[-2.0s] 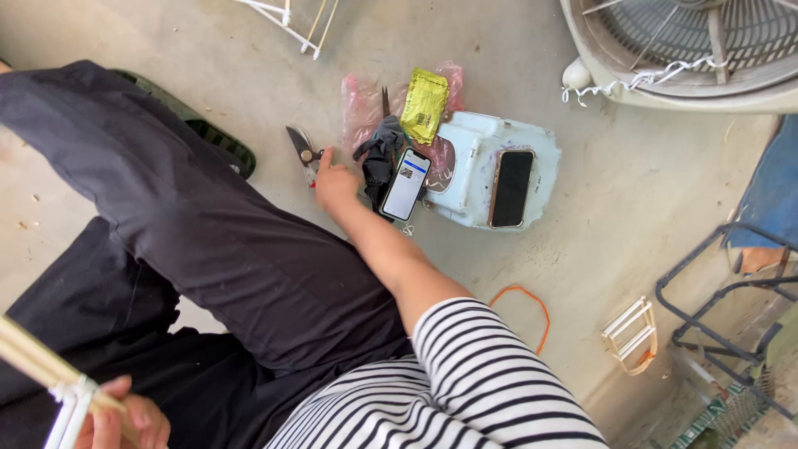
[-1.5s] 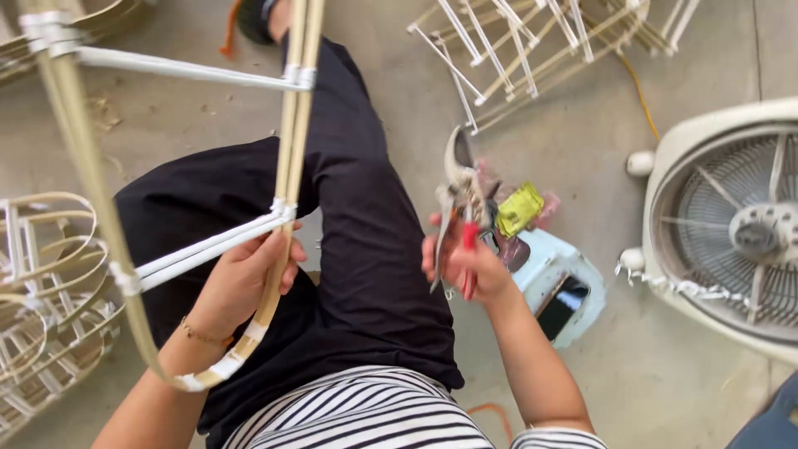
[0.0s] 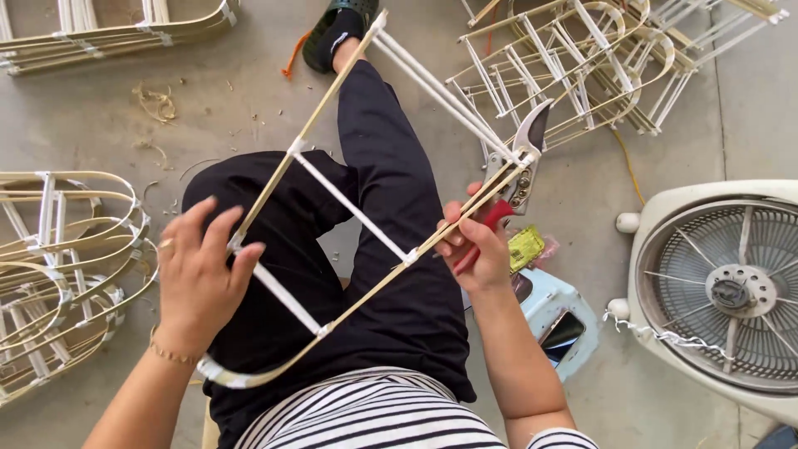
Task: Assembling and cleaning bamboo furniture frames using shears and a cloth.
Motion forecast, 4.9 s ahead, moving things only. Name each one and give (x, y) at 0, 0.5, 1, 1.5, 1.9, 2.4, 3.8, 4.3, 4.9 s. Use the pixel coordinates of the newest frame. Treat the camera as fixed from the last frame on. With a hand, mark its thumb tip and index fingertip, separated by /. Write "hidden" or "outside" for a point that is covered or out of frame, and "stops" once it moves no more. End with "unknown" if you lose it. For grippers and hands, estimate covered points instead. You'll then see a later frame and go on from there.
U-shaped bamboo frame with white rungs: (343, 224) (309, 240) (347, 318) (339, 257) (260, 256) (325, 291) (288, 317) (302, 357) (310, 365)
red-handled pruning shears: (511, 185) (448, 223) (370, 241) (463, 176) (463, 202) (390, 260) (492, 308) (412, 245) (383, 291)
left hand: (262, 235)/(234, 206) (275, 202)/(281, 180) (302, 239)/(318, 212) (238, 279)/(275, 245) (327, 229)/(338, 241) (316, 236)/(322, 257) (270, 130)/(288, 128) (340, 253)/(358, 238) (347, 258)/(362, 242)
right hand: (467, 227)/(475, 190) (430, 267)/(429, 227) (370, 285)/(373, 247) (430, 225)/(431, 186) (447, 244)/(433, 214) (410, 303)/(398, 266) (426, 358)/(426, 296) (415, 298)/(408, 266) (397, 317)/(394, 300)

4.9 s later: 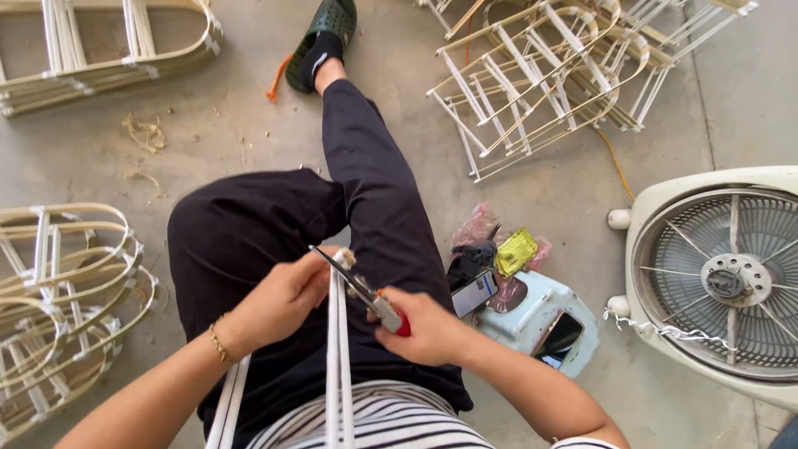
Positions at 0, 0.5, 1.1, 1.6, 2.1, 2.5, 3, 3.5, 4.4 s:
U-shaped bamboo frame with white rungs: (299, 380) (295, 383) (306, 386) (310, 377) (307, 374) (307, 376) (276, 331) (323, 330) (289, 338)
red-handled pruning shears: (372, 301) (397, 287) (392, 291) (386, 281) (393, 282) (387, 291) (415, 267) (417, 183) (453, 178)
left hand: (331, 270)/(347, 253) (330, 270)/(350, 255) (348, 274)/(356, 284) (346, 269)/(361, 276) (351, 269)/(366, 275) (346, 273)/(361, 280) (245, 190)/(250, 182) (311, 262)/(313, 196) (326, 232)/(344, 233)
right hand: (386, 326)/(383, 309) (412, 333)/(394, 266) (410, 339)/(389, 271) (395, 321)/(385, 269) (398, 322)/(397, 274) (395, 321)/(389, 287) (408, 316)/(401, 286) (382, 245)/(386, 229) (436, 225)/(437, 198)

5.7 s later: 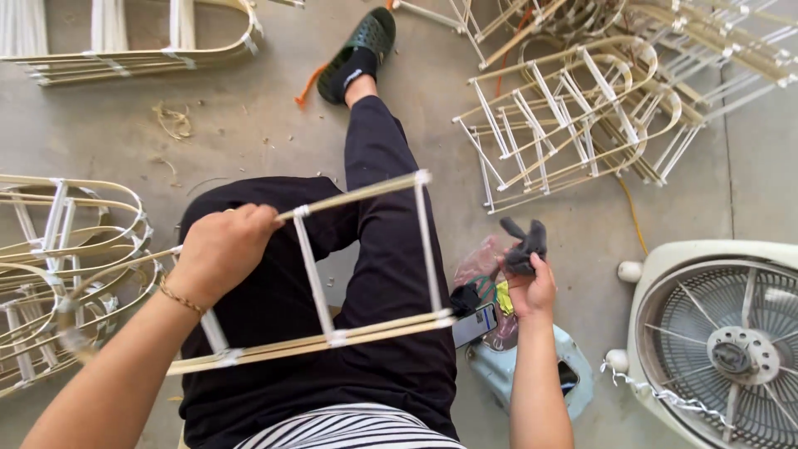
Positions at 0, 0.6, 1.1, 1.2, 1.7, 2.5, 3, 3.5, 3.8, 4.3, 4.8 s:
U-shaped bamboo frame with white rungs: (274, 281) (305, 297) (279, 293) (289, 305) (290, 323) (338, 281) (349, 266) (366, 251) (348, 246) (284, 226) (221, 215)
dark grey cloth: (524, 246) (326, 246) (386, 166) (314, 250) (385, 187) (356, 215) (337, 217) (357, 204) (405, 226) (412, 224) (353, 307)
left hand: (279, 226)/(263, 225) (320, 281)/(328, 293) (305, 299)/(314, 310) (307, 286)/(311, 304) (308, 279)/(313, 298) (325, 254)/(334, 283) (329, 260)/(335, 293) (340, 254)/(348, 278) (319, 238)/(325, 270) (299, 236)/(308, 261) (261, 187)/(282, 201)
right hand: (534, 257)/(525, 242) (339, 229)/(359, 210) (368, 180)/(396, 151) (332, 231)/(351, 195) (363, 187)/(365, 185) (358, 230)/(362, 218) (343, 223)/(370, 208) (354, 214)/(387, 167) (405, 200)/(407, 180) (439, 227)/(437, 207) (370, 305)/(369, 273)

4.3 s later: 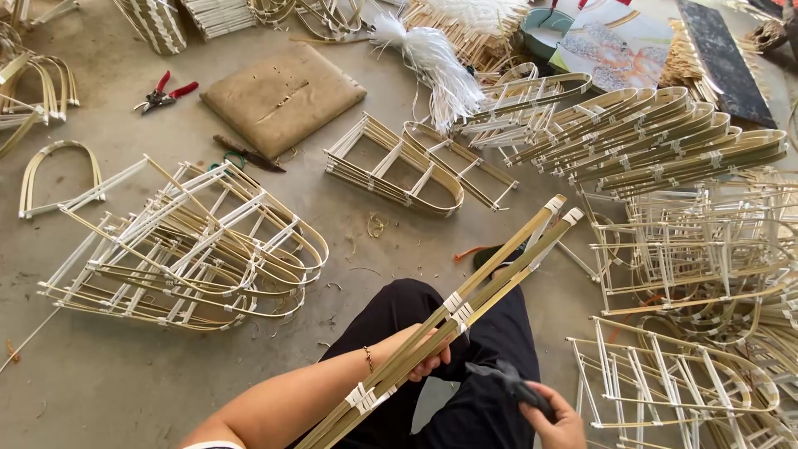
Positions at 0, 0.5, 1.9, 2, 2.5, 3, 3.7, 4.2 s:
U-shaped bamboo frame with white rungs: (443, 324) (425, 293) (466, 303) (498, 333) (489, 335) (484, 330) (482, 304) (528, 292)
dark grey cloth: (509, 384) (475, 420) (459, 366) (451, 365) (452, 394) (477, 358) (439, 392) (487, 361)
left hand: (451, 338)/(441, 360) (461, 292)/(465, 309) (428, 362)/(428, 374) (429, 361)/(439, 362) (419, 361)/(428, 366) (413, 363)/(422, 366) (418, 371)/(432, 361) (426, 374)/(440, 362)
right hand: (527, 402)/(531, 383) (478, 428)/(489, 400) (462, 356)/(457, 353) (453, 358)/(451, 358) (456, 344)/(467, 327) (476, 333)/(478, 323) (437, 375)/(439, 374) (484, 344)/(480, 341)

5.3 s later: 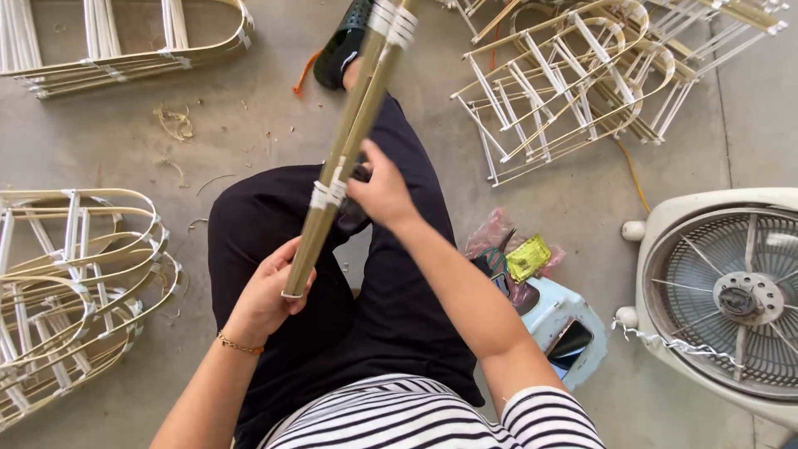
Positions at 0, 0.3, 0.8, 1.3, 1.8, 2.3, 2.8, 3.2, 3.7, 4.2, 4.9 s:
U-shaped bamboo frame with white rungs: (362, 112) (383, 128) (404, 103) (403, 122) (381, 91) (343, 89) (357, 87) (384, 90) (401, 79) (328, 83) (314, 98)
dark grey cloth: (355, 197) (355, 183) (365, 235) (366, 221) (342, 179) (339, 214) (351, 178) (328, 206) (329, 222) (330, 235) (330, 241)
left hand: (307, 265)/(319, 237) (300, 258)/(308, 229) (283, 278)/(257, 226) (306, 252)/(326, 233) (307, 250)/(321, 232) (314, 262)/(317, 245) (311, 256)/(321, 230) (305, 248)/(318, 225) (303, 236)/(321, 237) (310, 242)/(317, 237) (313, 250)/(314, 243)
right hand: (333, 189)/(338, 168) (332, 198)/(340, 160) (351, 212)/(347, 204) (349, 218)/(348, 194) (342, 167)/(364, 132) (313, 213)/(335, 151) (323, 180)/(358, 122) (310, 201)/(321, 176) (337, 195)/(337, 183) (310, 224)/(310, 199) (317, 231)/(313, 208)

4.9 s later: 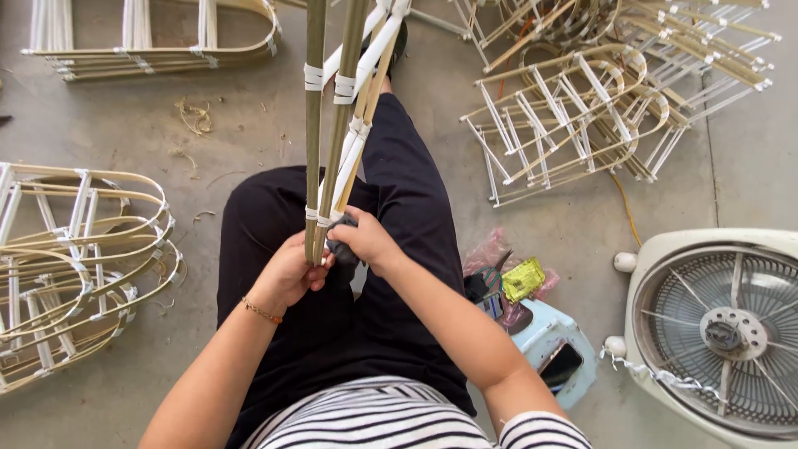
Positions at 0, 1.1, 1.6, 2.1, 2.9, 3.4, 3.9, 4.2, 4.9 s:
U-shaped bamboo frame with white rungs: (343, 106) (166, 212) (260, 343) (227, 311) (189, 154) (324, 120) (415, 116) (346, 143) (411, 171)
dark grey cloth: (343, 243) (360, 205) (350, 203) (340, 201) (395, 213) (382, 242) (365, 204) (429, 240) (520, 260)
left hand: (327, 250)/(329, 242) (305, 231)/(327, 232) (315, 234)/(330, 224) (305, 245)/(305, 257) (298, 215)/(331, 236) (320, 225)/(325, 223) (323, 252)/(338, 231) (305, 254)/(324, 234) (322, 262)/(318, 234)
right hand: (332, 232)/(329, 210) (347, 199)/(356, 190) (329, 206)/(349, 169) (325, 206)/(361, 157) (378, 211)/(385, 213) (375, 250)/(382, 209) (351, 184)/(382, 155) (436, 225)/(431, 217) (482, 244)/(451, 221)

